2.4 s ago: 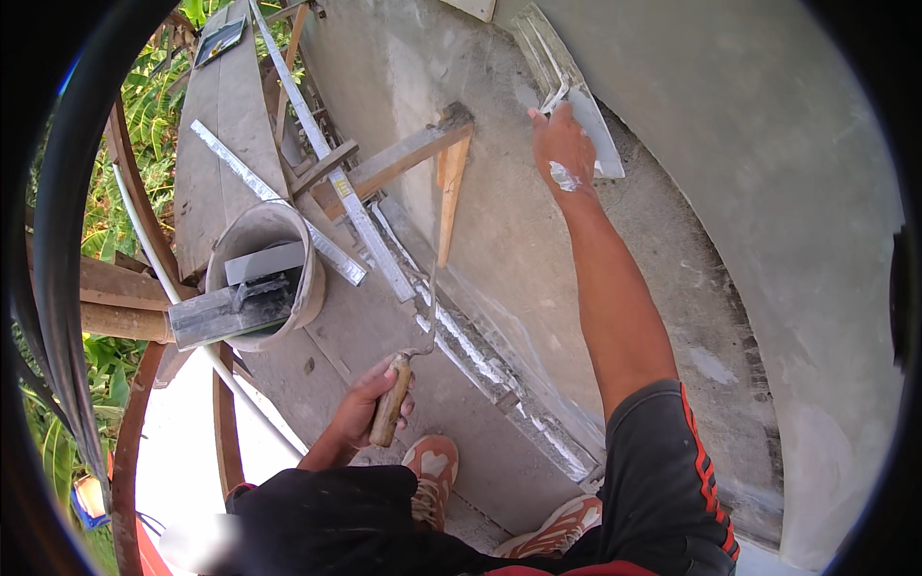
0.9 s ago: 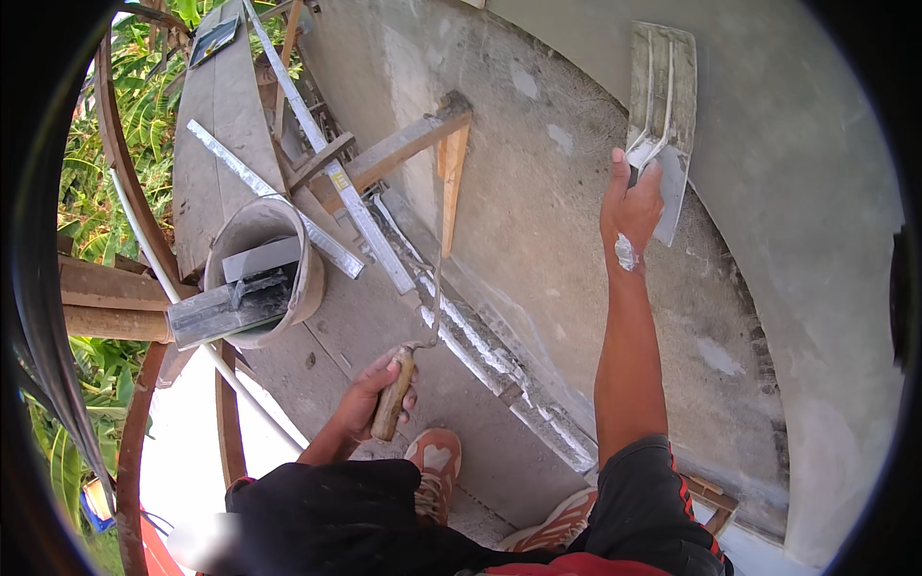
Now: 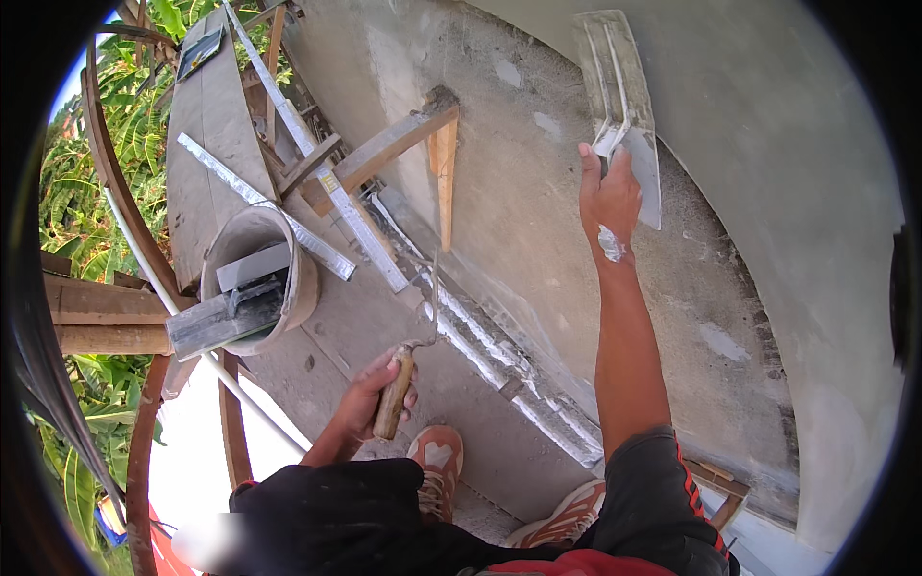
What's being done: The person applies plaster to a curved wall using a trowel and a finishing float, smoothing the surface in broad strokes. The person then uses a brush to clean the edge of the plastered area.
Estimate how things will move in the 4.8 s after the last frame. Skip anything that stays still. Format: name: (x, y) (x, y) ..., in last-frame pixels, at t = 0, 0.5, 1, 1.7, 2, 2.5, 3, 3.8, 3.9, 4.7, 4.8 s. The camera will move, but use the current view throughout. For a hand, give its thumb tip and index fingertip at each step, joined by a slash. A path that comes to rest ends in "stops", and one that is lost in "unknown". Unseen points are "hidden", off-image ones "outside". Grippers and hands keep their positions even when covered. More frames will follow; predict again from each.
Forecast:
rectangular metal finishing float: (619, 112) (705, 157) (759, 220) (751, 208) (650, 154) (686, 204) (738, 258) (816, 369) (808, 358) (816, 386) (823, 414)
wooden-handled trowel: (406, 350) (408, 352) (416, 352) (425, 353) (430, 354) (438, 356) (448, 356) (478, 369) (480, 367) (499, 371) (500, 370)
left hand: (393, 361)/(412, 350) (394, 363)/(412, 352) (401, 363)/(419, 353) (410, 363)/(428, 356) (414, 365)/(432, 359) (422, 366)/(438, 361) (433, 368)/(448, 362) (463, 377)/(473, 375) (465, 378)/(476, 373) (488, 380)/(495, 369) (489, 379)/(495, 372)
right hand: (582, 148)/(607, 161) (652, 192)/(662, 203) (700, 243)/(705, 252) (692, 235)/(698, 246) (621, 198)/(640, 204) (658, 248)/(672, 257) (705, 300)/(712, 307) (762, 371)/(757, 384) (758, 371)/(754, 383) (776, 400)/(771, 407) (784, 411)/(778, 416)

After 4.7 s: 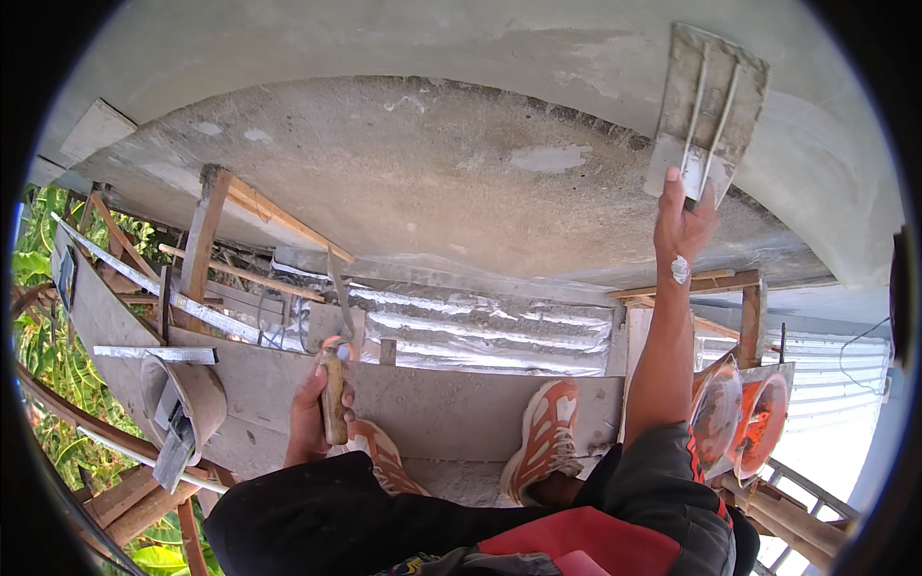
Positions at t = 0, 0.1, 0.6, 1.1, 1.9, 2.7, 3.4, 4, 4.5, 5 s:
rectangular metal finishing float: (707, 115) (748, 142) (714, 133) (684, 179) (659, 190) (585, 140) (588, 120) (616, 165) (658, 128) (614, 120)
left hand: (318, 368)/(337, 352) (319, 367)/(339, 354) (323, 367)/(341, 358) (309, 374)/(328, 365) stops
right hand: (663, 168)/(670, 180) (687, 173)/(690, 184) (654, 192)/(654, 199) (623, 199)/(625, 210) (615, 213)/(623, 220) (574, 189)/(588, 195) (576, 178)/(583, 187) (592, 204)/(590, 212) (622, 172)/(625, 184) (597, 174)/(602, 187)

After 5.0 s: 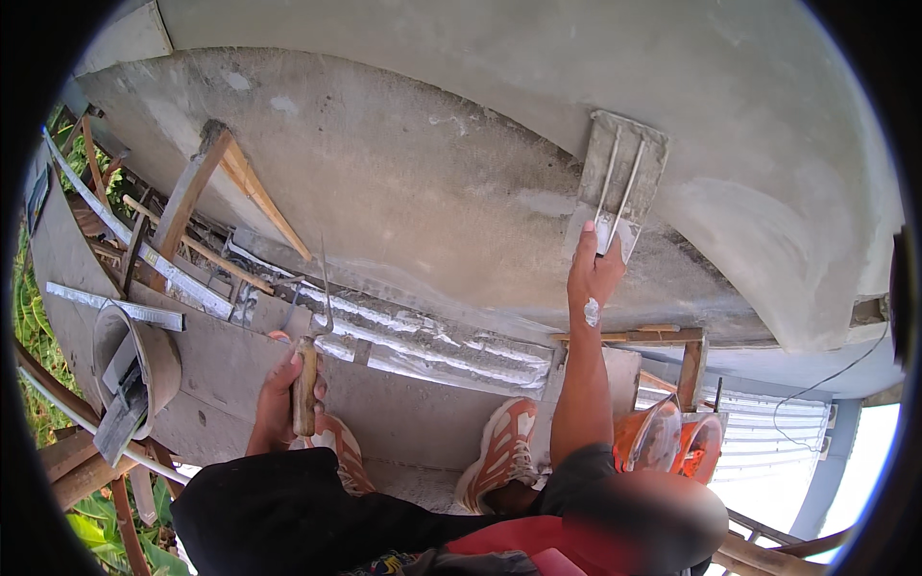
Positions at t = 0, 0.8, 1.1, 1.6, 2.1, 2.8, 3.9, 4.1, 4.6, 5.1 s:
rectangular metal finishing float: (618, 184) (479, 210) (419, 265) (481, 107) (434, 75) (427, 74) (469, 88) (496, 68) (512, 61) (458, 76)
wooden-handled trowel: (308, 341) (323, 345) (304, 350) (249, 335) (242, 340) (242, 342) (249, 342) (244, 340) (246, 340) (258, 336)
left hand: (295, 354)/(312, 353) (308, 354)/(326, 339) (284, 354)/(312, 355) (233, 351)/(256, 349) (230, 358)/(250, 350) (231, 360)/(254, 355) (235, 358)/(256, 351) (232, 360)/(253, 351) (235, 358)/(256, 346) (257, 354)/(265, 325)
right hand: (595, 225)/(593, 236) (470, 256)/(485, 248) (424, 288)/(433, 264) (462, 164)/(480, 176) (413, 120)/(447, 137) (409, 123)/(445, 144) (453, 139)/(478, 153) (472, 119)/(497, 136) (477, 112)/(504, 134) (463, 144)/(485, 159)

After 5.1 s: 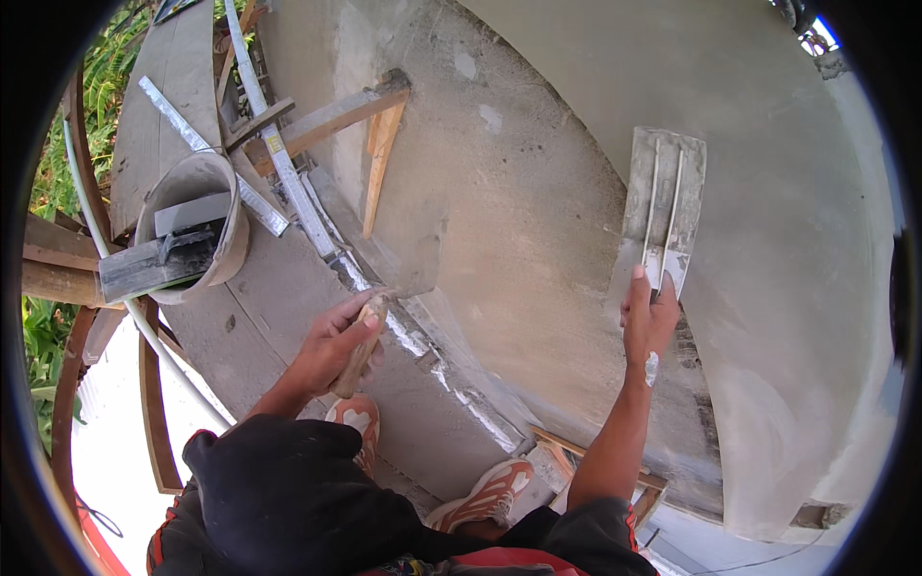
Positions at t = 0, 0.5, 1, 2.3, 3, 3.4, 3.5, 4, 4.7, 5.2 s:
rectangular metal finishing float: (660, 220) (540, 268) (662, 225) (653, 222) (674, 230) (676, 220) (675, 208) (640, 237) (706, 269) (671, 284)
right hand: (637, 270)/(637, 286) (552, 326)/(566, 326) (634, 254)/(637, 270) (616, 251)/(618, 272) (637, 254)/(636, 276) (639, 242)/(634, 264) (638, 237)/(634, 261) (615, 259)/(610, 284) (665, 298)/(647, 307) (652, 301)/(635, 315)

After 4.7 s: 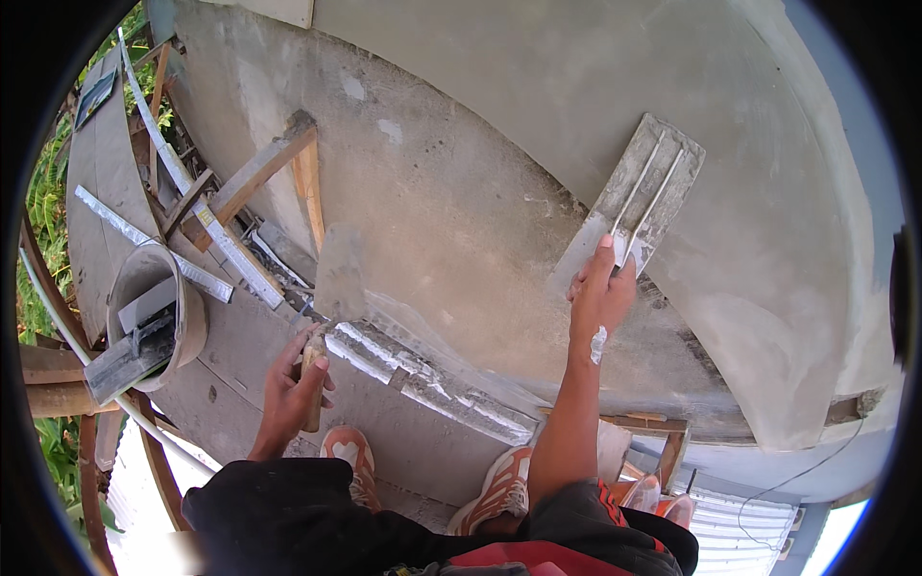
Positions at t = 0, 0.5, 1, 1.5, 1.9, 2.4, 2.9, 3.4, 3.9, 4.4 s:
rectangular metal finishing float: (635, 206) (603, 232) (555, 225) (498, 221) (403, 300) (410, 299) (486, 192) (448, 225) (482, 186) (568, 17)
wooden-handled trowel: (317, 336) (323, 333) (327, 335) (321, 334) (328, 343) (306, 337) (292, 334) (295, 315) (287, 313) (283, 313)
left hand: (325, 360)/(319, 328) (329, 358)/(323, 326) (335, 357)/(328, 326) (328, 355)/(326, 326) (317, 357)/(333, 339) (290, 353)/(311, 343) (280, 350)/(301, 337) (307, 345)/(296, 304) (303, 348)/(284, 306) (296, 349)/(278, 311)
right hand: (600, 248)/(587, 263) (587, 256)/(577, 274) (537, 270)/(534, 282) (488, 280)/(492, 286) (433, 314)/(435, 335) (433, 322)/(437, 340) (476, 259)/(484, 250) (478, 274)/(489, 264) (479, 246)/(500, 245) (524, 33)/(537, 66)

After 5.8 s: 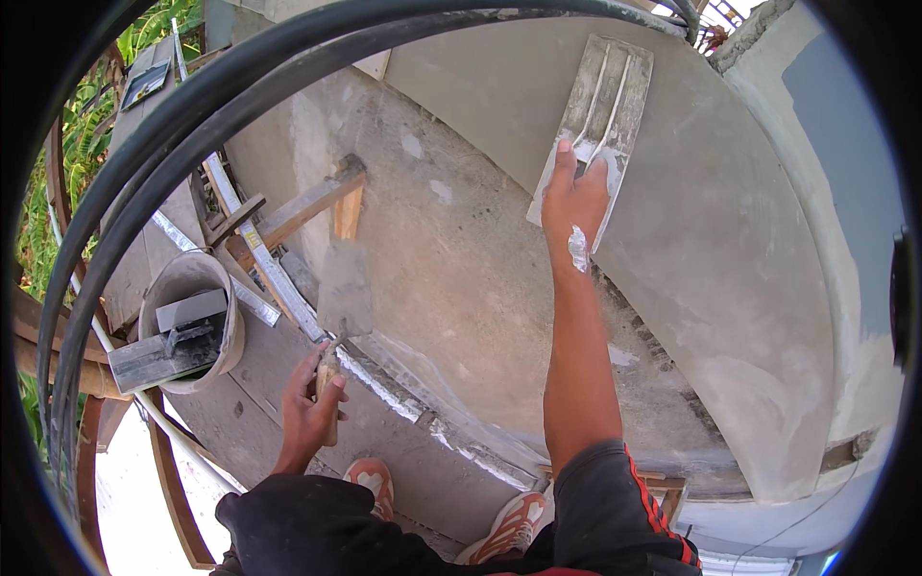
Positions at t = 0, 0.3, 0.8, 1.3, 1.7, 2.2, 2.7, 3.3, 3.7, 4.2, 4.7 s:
rectangular metal finishing float: (595, 132) (590, 117) (523, 164) (521, 327) (471, 385) (555, 435) (559, 442) (554, 461) (557, 455) stops
wooden-handled trowel: (331, 351) (332, 346) (329, 348) (364, 370) (391, 401) (367, 380) (376, 380) (373, 382) (363, 380) (366, 382) (346, 367)
left hand: (341, 380)/(328, 346) (341, 376)/(328, 342) (340, 375)/(327, 341) (362, 390)/(367, 372) (367, 406)/(386, 407) (353, 387)/(361, 389) (365, 391)/(372, 387) (368, 398)/(374, 394) (358, 394)/(365, 390) (367, 397)/(367, 386) (355, 382)/(344, 364)
right hand: (569, 141)/(577, 167) (558, 133)/(570, 164) (522, 197)/(539, 202) (545, 371)/(555, 357) (505, 418)/(517, 405) (571, 456)/(579, 442) (562, 472)/(572, 458) (573, 487)/(582, 470) (578, 482)/(588, 469) stops

